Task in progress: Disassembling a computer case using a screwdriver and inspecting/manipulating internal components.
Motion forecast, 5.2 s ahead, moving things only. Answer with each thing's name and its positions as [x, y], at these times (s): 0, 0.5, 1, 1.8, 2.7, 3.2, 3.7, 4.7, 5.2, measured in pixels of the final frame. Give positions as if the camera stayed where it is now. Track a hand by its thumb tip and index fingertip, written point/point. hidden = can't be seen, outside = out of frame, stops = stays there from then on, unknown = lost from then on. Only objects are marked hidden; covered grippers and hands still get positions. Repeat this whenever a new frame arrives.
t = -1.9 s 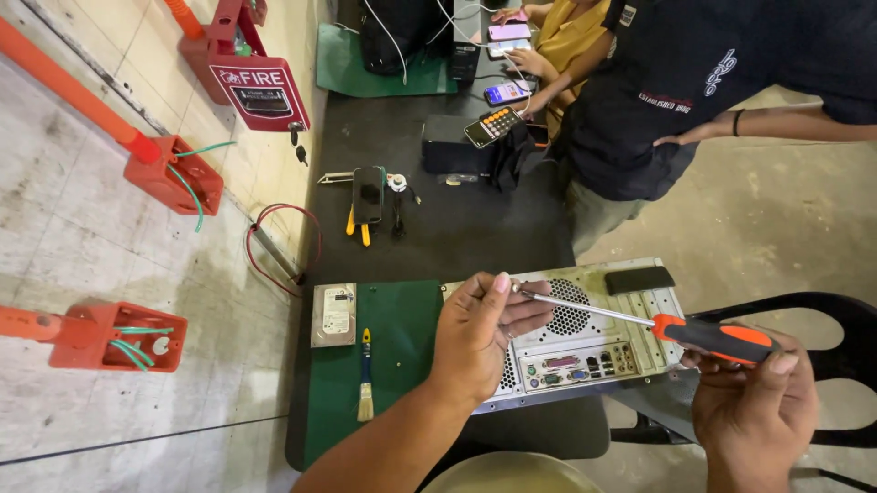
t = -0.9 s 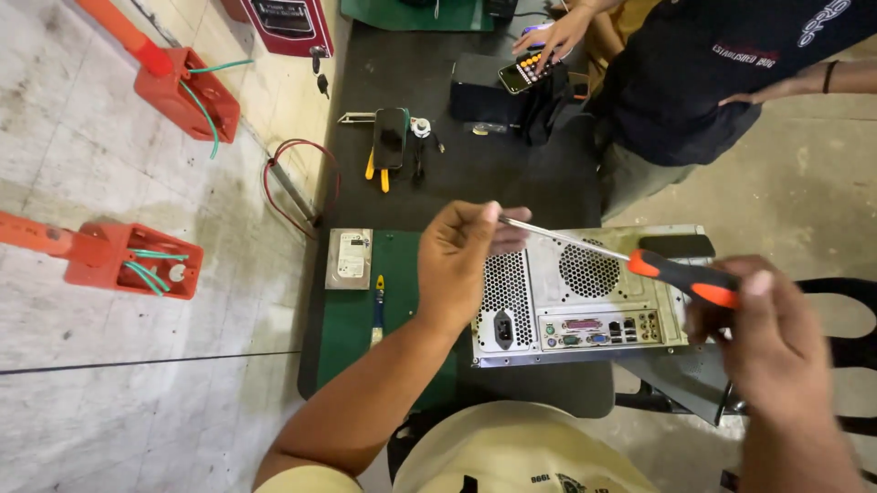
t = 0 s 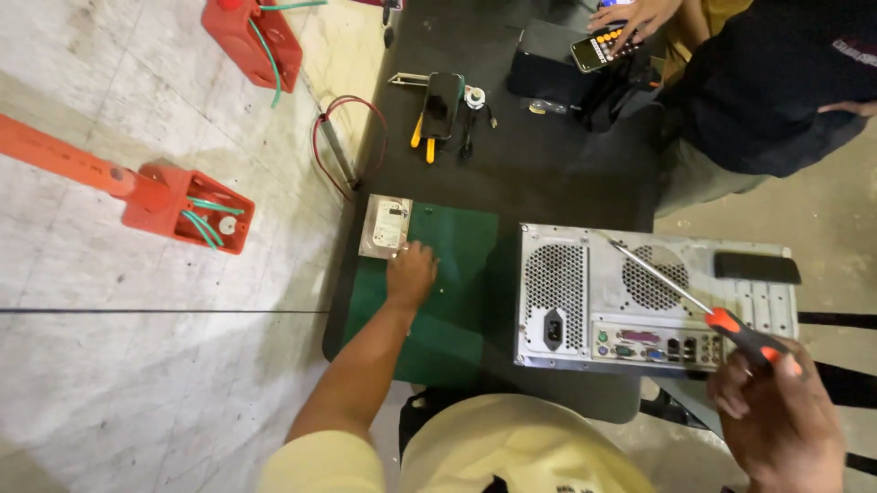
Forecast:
orange and black screwdriver: [713, 315] [764, 336] [757, 343] [681, 307] [707, 322] [675, 288] [643, 249] [580, 216] [577, 210]
small metal screw: hidden hidden hidden [548, 244] [582, 238] [554, 220] [534, 240] [528, 238] hidden
left hand: [435, 261]/[426, 258] [420, 218]/[422, 217] [433, 198]/[433, 199] [531, 245]/[555, 241] [574, 228]/[591, 242] [538, 218]/[564, 209] [524, 243]/[541, 230] [518, 244]/[535, 229] [544, 189]/[581, 236]
right hand: [781, 363]/[758, 362] [826, 387]/[786, 385] [819, 395]/[779, 395] [765, 363]/[753, 333] [773, 394]/[811, 356] [759, 327]/[719, 309] [697, 248]/[702, 242] [607, 226]/[646, 177] [605, 227]/[621, 196]

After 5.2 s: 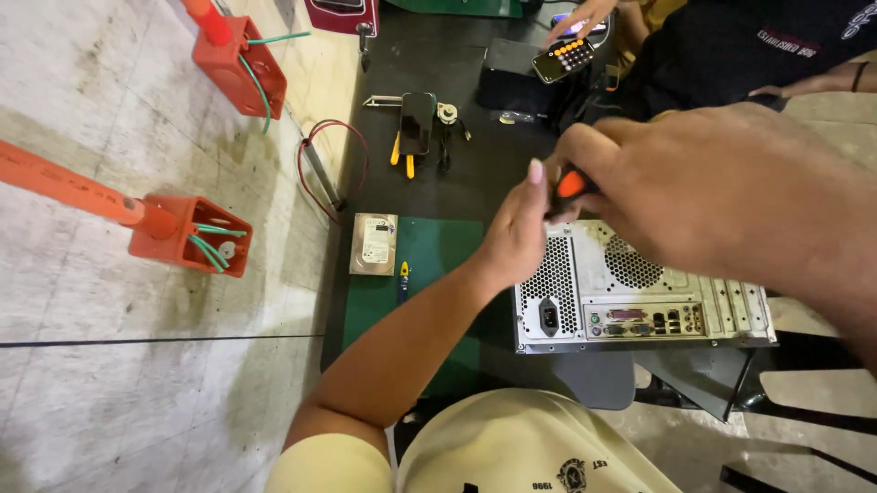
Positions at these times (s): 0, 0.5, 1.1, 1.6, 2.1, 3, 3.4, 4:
orange and black screwdriver: [566, 190] [565, 175] [576, 157] [574, 181] [558, 199] [563, 198] [569, 185] [559, 174]
left hand: [534, 175]/[570, 217] [515, 154]/[574, 146] [538, 181]/[581, 135] [521, 126]/[608, 116] [514, 117]/[567, 186] [507, 123]/[608, 127] [505, 136]/[589, 140] [526, 233]/[547, 212]
right hand: [592, 202]/[603, 174] [574, 171]/[579, 151] [535, 158]/[634, 189] [637, 205]/[587, 170] [589, 174]/[579, 190] [592, 200]/[555, 167] [584, 212]/[557, 163] [568, 176]/[566, 118]

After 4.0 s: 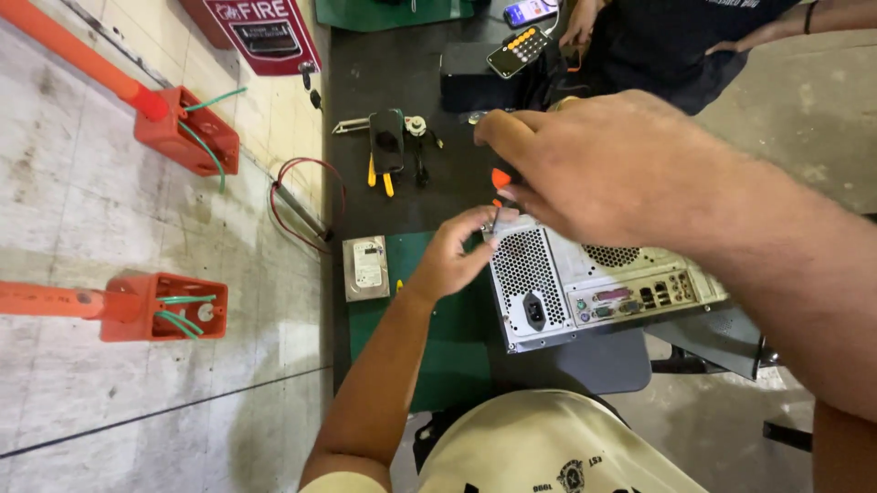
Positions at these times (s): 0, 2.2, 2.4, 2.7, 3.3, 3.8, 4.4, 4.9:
orange and black screwdriver: [500, 189] hidden hidden [662, 296] [708, 289] [734, 302] [730, 310] [675, 316]
small metal screw: hidden hidden [431, 276] [459, 265] [554, 268] [590, 267] [594, 321] [588, 328]
left hand: [498, 241]/[516, 216] [433, 300]/[431, 302] [426, 275]/[429, 280] [452, 268]/[457, 279] [544, 268]/[549, 274] [580, 271]/[577, 276] [583, 322]/[602, 315] [575, 328]/[596, 328]

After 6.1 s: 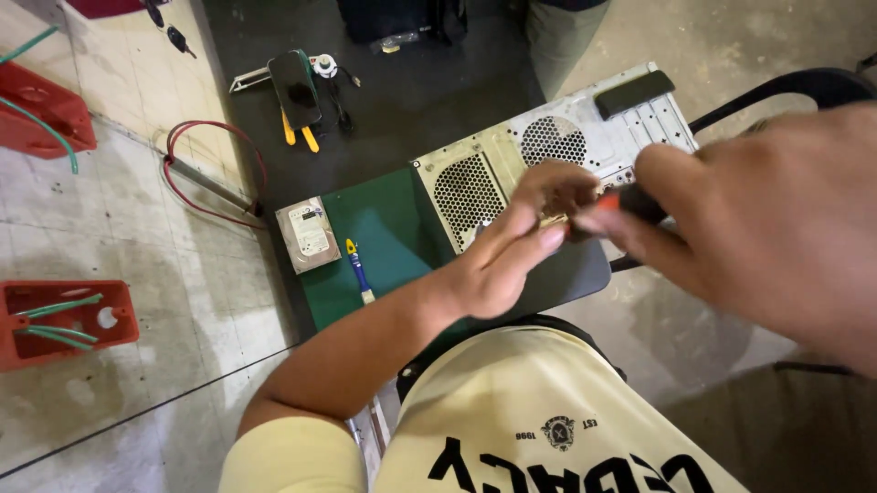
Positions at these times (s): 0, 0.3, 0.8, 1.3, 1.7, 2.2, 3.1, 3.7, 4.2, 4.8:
orange and black screwdriver: [610, 205] [569, 176] [584, 221] [582, 223] [581, 228] [581, 235] [634, 237] [718, 153] [753, 118] [729, 316]
desktop computer case: [555, 171] [555, 171] [555, 171] [555, 171] [555, 171] [555, 171] [555, 171] [555, 171] [566, 169] [566, 286]
left hand: [562, 225]/[599, 188] [524, 187]/[600, 156] [572, 163]/[587, 215] [519, 140]/[662, 161] [508, 214]/[623, 243] [511, 202]/[618, 159] [525, 216]/[597, 157] [420, 302]/[428, 290] [478, 194]/[432, 168] [464, 323]/[460, 299]
right hand: [594, 216]/[709, 208] [619, 246]/[609, 207] [588, 243]/[612, 187] [675, 222]/[601, 177] [551, 226]/[584, 167] [573, 277]/[624, 193] [648, 237]/[611, 192] unknown

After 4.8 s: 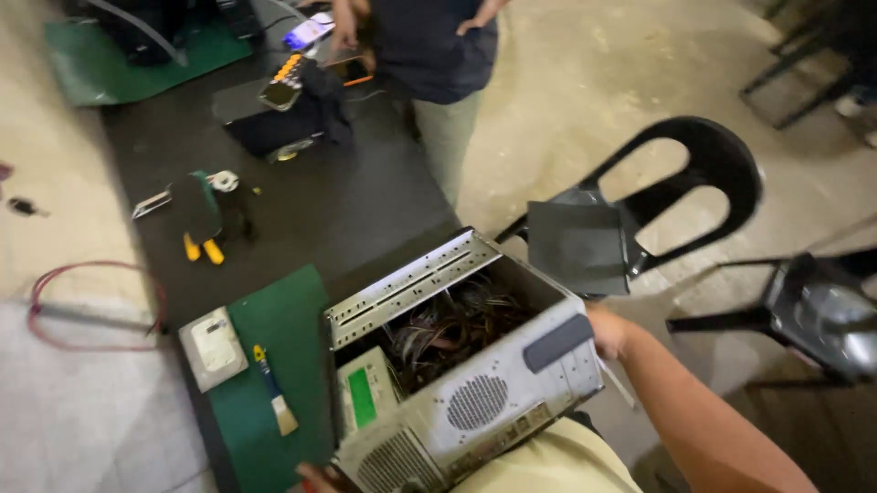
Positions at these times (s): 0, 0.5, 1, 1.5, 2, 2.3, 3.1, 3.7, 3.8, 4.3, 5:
orange and black screwdriver: [617, 378] [572, 339] [540, 345] [482, 285] [243, 335] [298, 357] [278, 356] [276, 374] stops
desktop computer case: [463, 370] [448, 305] [420, 304] [402, 304] stops
bundle of power supply cables: [445, 333] [445, 333] [445, 333] [445, 333] [445, 333] [445, 333] [334, 323] [344, 327] [334, 324] [386, 318] [384, 322]
left hand: [361, 428]/[361, 400] [354, 408]/[336, 369] [354, 387]/[320, 355] [356, 367]/[350, 335] [286, 337]/[289, 333] [326, 361]/[316, 360] [305, 346]/[293, 345] [386, 355]/[399, 326] [383, 347]/[386, 331] [409, 326]/[412, 314] [425, 296]/[418, 297]
right hand: [562, 286]/[545, 301] [529, 276]/[517, 278] [512, 278]/[500, 281] [519, 253]/[512, 263] [460, 309]/[470, 308] [474, 302]/[478, 288] [414, 305]/[436, 297] [409, 350]/[405, 342] [425, 332]/[413, 328] [438, 326]/[460, 313] [426, 311]/[422, 307]

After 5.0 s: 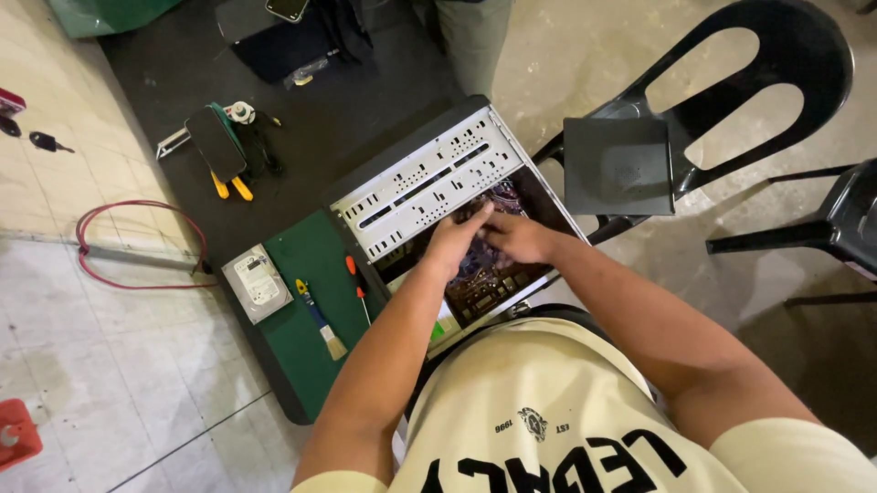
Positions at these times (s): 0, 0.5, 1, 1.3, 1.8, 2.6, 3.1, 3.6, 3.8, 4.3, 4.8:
bundle of power supply cables: [480, 219] [476, 217] [470, 224] [454, 240] [428, 251] [444, 236] [456, 242] [449, 232] [446, 232] [453, 237] [429, 242]
left hand: [481, 216]/[469, 220] [448, 222]/[462, 236] [450, 220]/[460, 227] [447, 221]/[454, 233] [418, 254]/[421, 237] [435, 239]/[442, 224] [441, 252]/[443, 239] [441, 246]/[438, 225] [438, 235]/[434, 222] [435, 246]/[437, 231] [418, 245]/[413, 241]
right hand: [483, 232]/[476, 229] [493, 244]/[486, 236] [506, 218]/[498, 212] [512, 215]/[491, 213] [510, 227]/[504, 224] [472, 239]/[468, 238] [472, 238]/[467, 232] [472, 235]/[473, 231] [473, 236]/[475, 235] [478, 228]/[477, 221] [486, 212]/[488, 213]

